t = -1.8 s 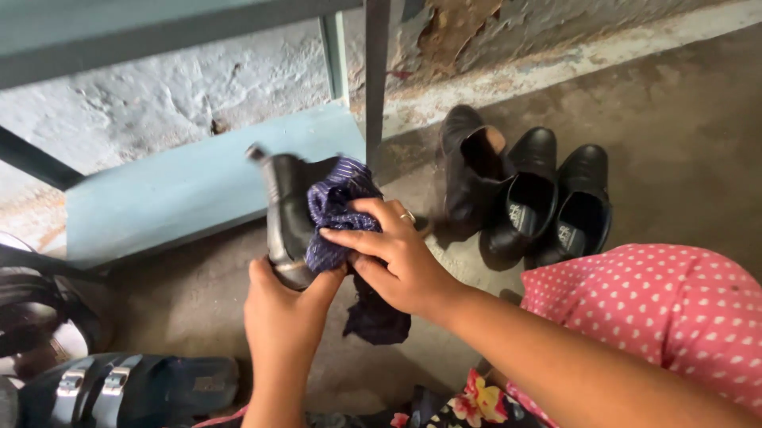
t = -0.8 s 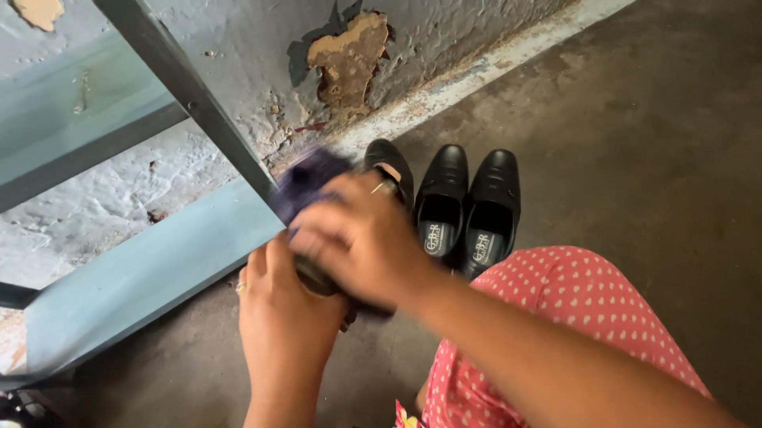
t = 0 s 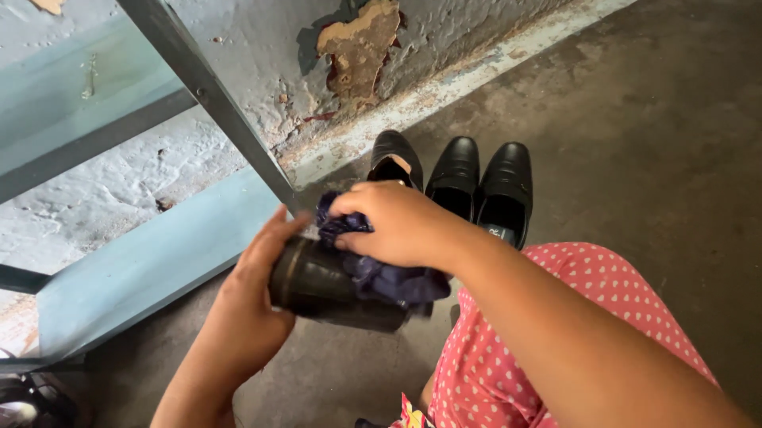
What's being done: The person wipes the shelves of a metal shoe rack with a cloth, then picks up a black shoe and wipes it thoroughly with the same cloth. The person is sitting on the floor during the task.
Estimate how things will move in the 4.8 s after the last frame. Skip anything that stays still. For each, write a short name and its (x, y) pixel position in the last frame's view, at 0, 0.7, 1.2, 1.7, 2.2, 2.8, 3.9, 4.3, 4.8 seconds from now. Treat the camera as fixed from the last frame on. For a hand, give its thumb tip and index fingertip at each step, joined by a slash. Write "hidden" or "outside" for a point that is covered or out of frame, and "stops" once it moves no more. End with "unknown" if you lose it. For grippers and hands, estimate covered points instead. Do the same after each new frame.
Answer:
black leather ankle boot: (333, 289) (276, 276) (239, 356) (275, 329) (282, 317) (283, 313) (297, 324) (312, 282) (311, 351)
purple striped cloth: (375, 264) (320, 249) (243, 302) (299, 263) (344, 251) (336, 247) (348, 250) (288, 322) (293, 276)
left hand: (291, 300)/(296, 216) (282, 257)/(203, 248) (236, 347)/(218, 319) (250, 368)/(265, 357) (197, 359)/(220, 355) (223, 354)/(239, 346) (272, 321)/(266, 335) (282, 352)/(289, 337) (271, 325)/(301, 325)
right hand: (333, 243)/(325, 218) (324, 244)/(321, 216) (275, 310)/(227, 284) (324, 254)/(297, 228) (358, 230)/(345, 212) (358, 264)/(333, 249) (356, 244)/(349, 217) (306, 369)/(291, 356) (299, 318)/(297, 309)

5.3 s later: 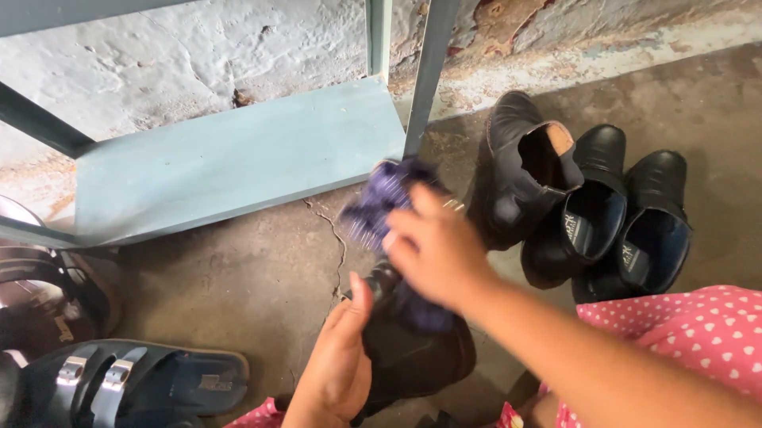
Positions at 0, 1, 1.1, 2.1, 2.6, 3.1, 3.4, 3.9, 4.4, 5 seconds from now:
black leather ankle boot: (411, 333) (338, 288) (336, 292) (370, 266) (331, 286) (346, 266) (374, 260) (370, 260) (342, 259) (353, 192)
purple striped cloth: (387, 214) (367, 266) (366, 268) (426, 240) (392, 246) (349, 268) (454, 229) (412, 232) (361, 241) (313, 259)
left hand: (346, 284)/(389, 280) (286, 251)/(346, 263) (284, 256)/(346, 257) (313, 257)/(369, 276) (346, 264)/(377, 264) (403, 286)/(405, 265) (401, 293)/(409, 314) (405, 289)/(413, 306) (380, 258)/(402, 255) (275, 258)/(343, 228)
right hand: (386, 236)/(382, 220) (369, 282)/(366, 258) (366, 289)/(362, 264) (410, 224)/(416, 213) (396, 237)/(393, 202) (359, 274)/(338, 250) (446, 196)/(454, 187) (407, 227)/(404, 198) (381, 267)/(369, 231) (328, 313)/(309, 271)

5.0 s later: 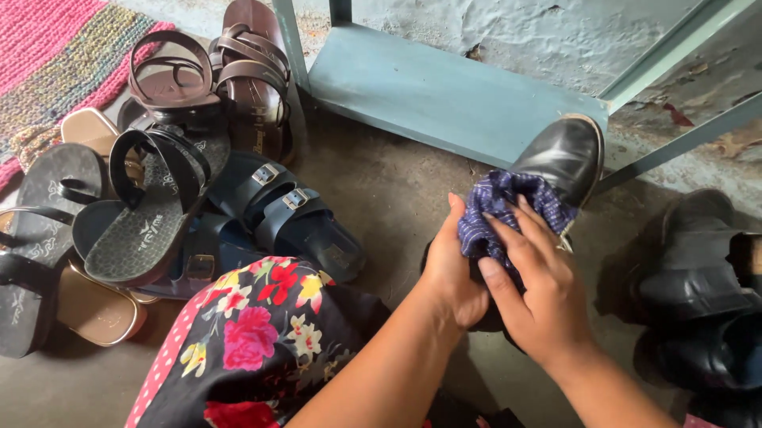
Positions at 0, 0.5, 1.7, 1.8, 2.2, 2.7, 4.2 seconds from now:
black leather ankle boot: (542, 184) (510, 245) (497, 240) (470, 250) (448, 265) (503, 216) (584, 274)
purple striped cloth: (506, 214) (548, 205) (570, 237) (537, 250) (559, 299) (555, 256) (753, 267)
left hand: (452, 197)/(522, 207) (502, 205)/(551, 241) (629, 292)/(621, 260) (605, 273)/(599, 255) (470, 201)/(489, 244) (527, 243)/(534, 244) (577, 212)/(553, 194)
right hand: (490, 261)/(496, 221) (531, 237)/(549, 211) (597, 204)/(571, 201) (555, 223)/(531, 220) (566, 277)/(571, 258) (568, 211)/(558, 191) (703, 193)/(688, 182)

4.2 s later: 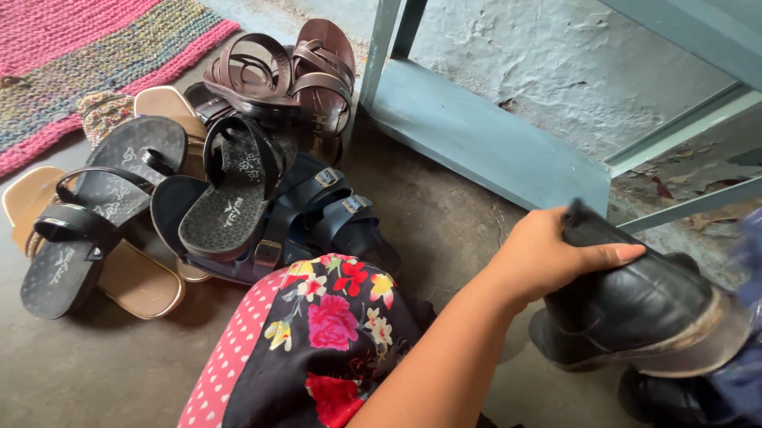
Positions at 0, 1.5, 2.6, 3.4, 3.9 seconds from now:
black leather ankle boot: (631, 303) (522, 277) (529, 257) (545, 262) (536, 220)
purple striped cloth: (744, 321) (568, 306) (557, 366) (689, 218) (546, 291)
left hand: (639, 252)/(603, 237) (484, 183)/(479, 188) (475, 210)/(482, 231) (544, 256)/(484, 261) (496, 230)/(523, 243)
right hand: (712, 258)/(697, 248) (583, 308)/(580, 293) (533, 313)/(552, 309) (752, 196)/outside (544, 321)/(533, 298)

